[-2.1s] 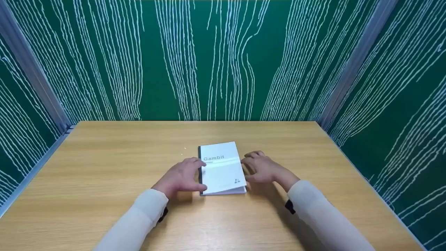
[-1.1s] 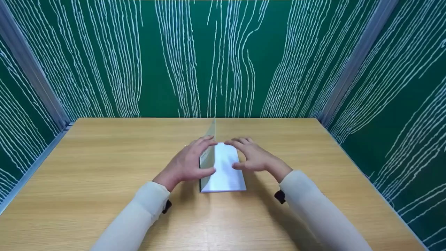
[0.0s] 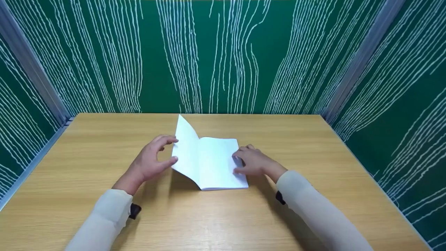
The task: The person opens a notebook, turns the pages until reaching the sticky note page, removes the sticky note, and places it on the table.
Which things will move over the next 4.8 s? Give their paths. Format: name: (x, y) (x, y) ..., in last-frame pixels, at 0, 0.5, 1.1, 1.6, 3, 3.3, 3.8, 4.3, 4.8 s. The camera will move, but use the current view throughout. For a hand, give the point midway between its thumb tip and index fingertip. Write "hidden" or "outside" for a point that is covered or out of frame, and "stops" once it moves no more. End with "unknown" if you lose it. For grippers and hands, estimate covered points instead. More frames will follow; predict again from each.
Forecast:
left hand: (187, 148) (176, 147) (172, 156) (172, 155) (172, 151) (174, 149) (174, 148) (172, 151) (173, 152)
right hand: (241, 161) (239, 142) (239, 145) (236, 145) (221, 135) (212, 136) (198, 140) (210, 143) (231, 148)

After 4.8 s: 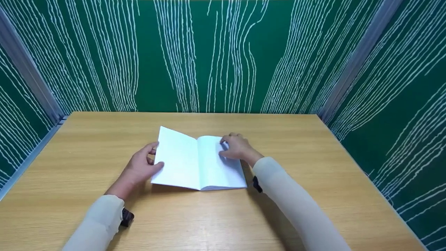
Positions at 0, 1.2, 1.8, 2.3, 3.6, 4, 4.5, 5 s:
right hand: (228, 147) (236, 146) (233, 144) (238, 141) (218, 142) (213, 147) stops

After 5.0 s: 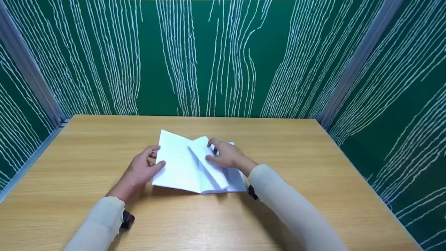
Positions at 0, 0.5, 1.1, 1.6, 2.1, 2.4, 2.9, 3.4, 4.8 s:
right hand: (215, 151) (203, 157) (227, 151) (235, 149) (236, 150) (235, 150) (236, 150) (236, 141) (214, 149)

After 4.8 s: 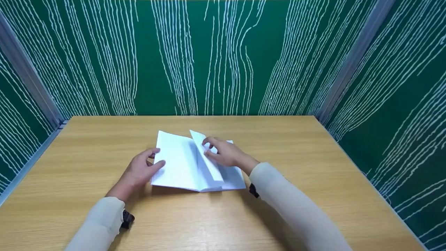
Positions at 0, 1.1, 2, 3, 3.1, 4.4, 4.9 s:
right hand: (212, 147) (225, 146) (235, 148) (233, 149) (233, 149) (234, 139) (224, 142)

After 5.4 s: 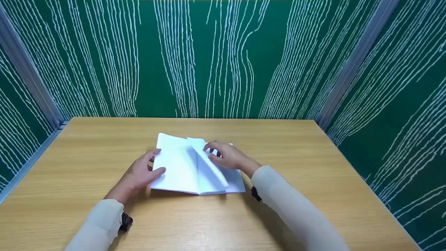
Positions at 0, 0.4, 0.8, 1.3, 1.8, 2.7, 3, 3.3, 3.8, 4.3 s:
right hand: (215, 152) (208, 160) (207, 163) (221, 155) (233, 151) (235, 152) (234, 152) (232, 151) stops

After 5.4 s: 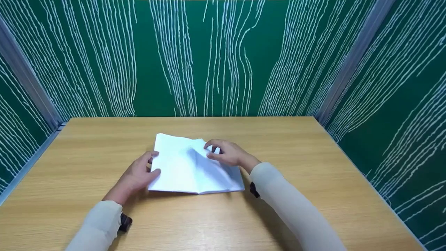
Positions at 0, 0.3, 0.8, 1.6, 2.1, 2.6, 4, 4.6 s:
right hand: (214, 151) (211, 156) (213, 159) (233, 152) (237, 149) (237, 148) (238, 149) (238, 152)

